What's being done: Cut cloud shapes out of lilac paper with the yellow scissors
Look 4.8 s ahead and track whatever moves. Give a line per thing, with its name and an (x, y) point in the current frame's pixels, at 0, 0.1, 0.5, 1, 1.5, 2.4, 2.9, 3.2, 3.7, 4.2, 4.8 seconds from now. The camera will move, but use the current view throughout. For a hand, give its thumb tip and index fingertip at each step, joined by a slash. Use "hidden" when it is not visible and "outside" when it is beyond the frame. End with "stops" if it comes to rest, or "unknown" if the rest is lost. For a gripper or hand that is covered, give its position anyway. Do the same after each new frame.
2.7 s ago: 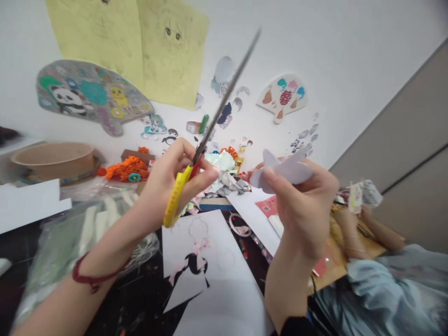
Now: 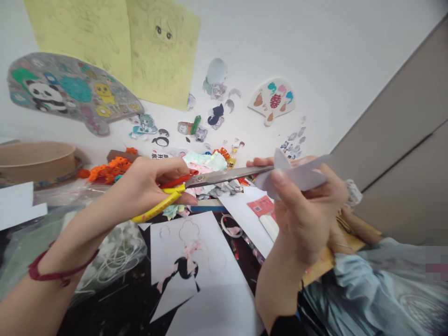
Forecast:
yellow and red handled scissors: hidden (198, 180) (198, 181) (207, 179) (215, 177) (216, 176) (215, 176) (207, 171) (190, 158) (174, 155) (177, 152)
lilac paper cloud cutout: (294, 175) (294, 175) (294, 175) (290, 171) (260, 169) (259, 169) (260, 169) (262, 168) (234, 179) (227, 182) (231, 178)
right hand: (269, 169)/(280, 177) (270, 169)/(281, 177) (267, 171)/(285, 181) (263, 168)/(273, 163) (238, 176)/(246, 172) (237, 176)/(248, 176) (234, 174)/(248, 176) (237, 173)/(251, 177) (217, 186)/(226, 191) (210, 193)/(224, 198) (218, 189)/(233, 197)

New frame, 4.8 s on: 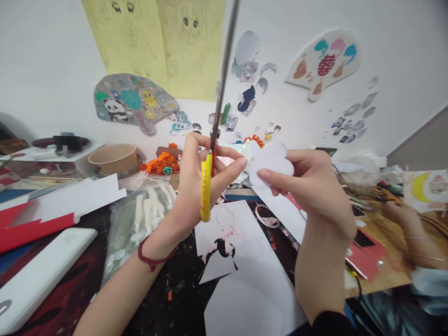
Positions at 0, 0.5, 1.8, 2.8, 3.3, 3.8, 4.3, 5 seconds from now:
yellow and red handled scissors: (214, 142) (228, 151) (267, 139) (257, 130) (279, 179) (271, 174) (243, 159) (186, 139)
lilac paper cloud cutout: (270, 165) (277, 160) (278, 178) (274, 185) (321, 152) (319, 155) (295, 156) (239, 172)
left hand: (251, 163)/(216, 152) (261, 174)/(234, 160) (279, 178)/(244, 154) (269, 179)/(238, 157) (288, 198)/(248, 169) (284, 192)/(245, 168) (267, 176)/(232, 165) (236, 151)/(231, 162)
right hand: (256, 177)/(272, 186) (268, 171)/(277, 174) (277, 163)/(283, 165) (278, 174)/(284, 170) (356, 149)/(358, 151) (341, 149)/(355, 161) (316, 142)/(319, 152) (250, 164)/(253, 166)

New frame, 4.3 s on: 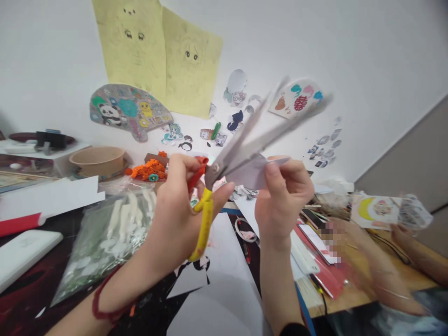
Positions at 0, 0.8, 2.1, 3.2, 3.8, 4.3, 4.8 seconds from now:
yellow and red handled scissors: (214, 172) (168, 151) (187, 164) (179, 151) (218, 183) stops
lilac paper cloud cutout: (253, 173) (210, 181) (228, 178) (224, 182) (253, 166) (248, 166) (242, 171)
left hand: (231, 187)/(205, 176) (208, 164)/(204, 173) (221, 182)/(197, 173) (200, 159)/(191, 169) (214, 194)/(199, 182) (221, 190)/(199, 183) (219, 192)/(199, 187)
right hand: (267, 164)/(270, 171) (219, 176)/(224, 178) (238, 171)/(242, 173) (236, 172)/(242, 180) (262, 168)/(262, 170) (256, 173)/(261, 170) (253, 177)/(262, 174)

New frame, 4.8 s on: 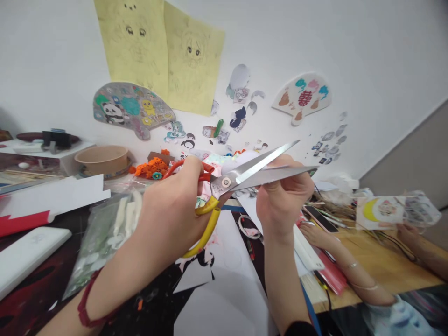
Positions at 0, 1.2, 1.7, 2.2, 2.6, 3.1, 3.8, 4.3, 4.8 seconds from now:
yellow and red handled scissors: (225, 182) (227, 184) (227, 185) (228, 187) (218, 175) (231, 189) stops
lilac paper cloud cutout: (249, 168) (245, 168) (245, 168) (248, 168) (254, 177) (250, 173) (248, 169) stops
left hand: (224, 190)/(205, 185) (223, 194)/(209, 191) (221, 196)/(209, 193) (220, 195)/(208, 192) (216, 189)/(193, 188) (238, 203)/(206, 181) (227, 203)/(204, 193) stops

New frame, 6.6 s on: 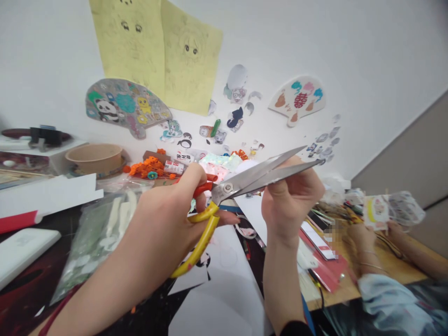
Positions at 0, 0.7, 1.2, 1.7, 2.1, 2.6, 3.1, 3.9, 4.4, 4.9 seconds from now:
yellow and red handled scissors: (227, 189) (227, 191) (224, 187) (210, 174) (198, 164) (198, 168) (208, 176) (210, 176) (205, 173) (206, 175)
lilac paper cloud cutout: (246, 169) (246, 174) (250, 180) (246, 181) (230, 188) (228, 186) (229, 193) (231, 194) (226, 191) (226, 192)
right hand: (267, 175)/(268, 172) (265, 178)/(269, 174) (269, 174)/(269, 172) (265, 170)/(265, 172) (240, 173)/(241, 174) (240, 174)/(240, 174) (233, 174)/(236, 177) (251, 164)/(250, 169) (233, 179)/(237, 178) (234, 178)/(239, 175)

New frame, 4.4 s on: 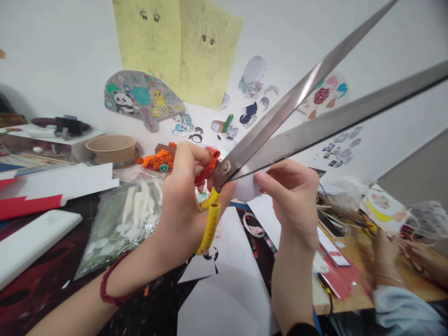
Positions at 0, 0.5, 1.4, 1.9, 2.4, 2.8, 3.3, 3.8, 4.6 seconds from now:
yellow and red handled scissors: (225, 168) (227, 169) (248, 189) (235, 175) (213, 156) (197, 142) (216, 152) (209, 151) (197, 148)
lilac paper cloud cutout: (246, 188) (247, 189) (269, 171) (273, 176) (242, 182) (231, 166) (234, 173) (310, 154) (263, 166)
left hand: (237, 180)/(225, 175) (247, 186)/(231, 174) (255, 202)/(228, 175) (248, 191)/(222, 175) unknown
right hand: (252, 175)/(257, 175) (255, 174)/(260, 171) (294, 174)/(311, 174) (290, 172)/(307, 172) (259, 188)/(251, 199) (263, 172)/(248, 158) (220, 198)/(227, 198) (267, 163)/(267, 173) (236, 174)/(239, 182)

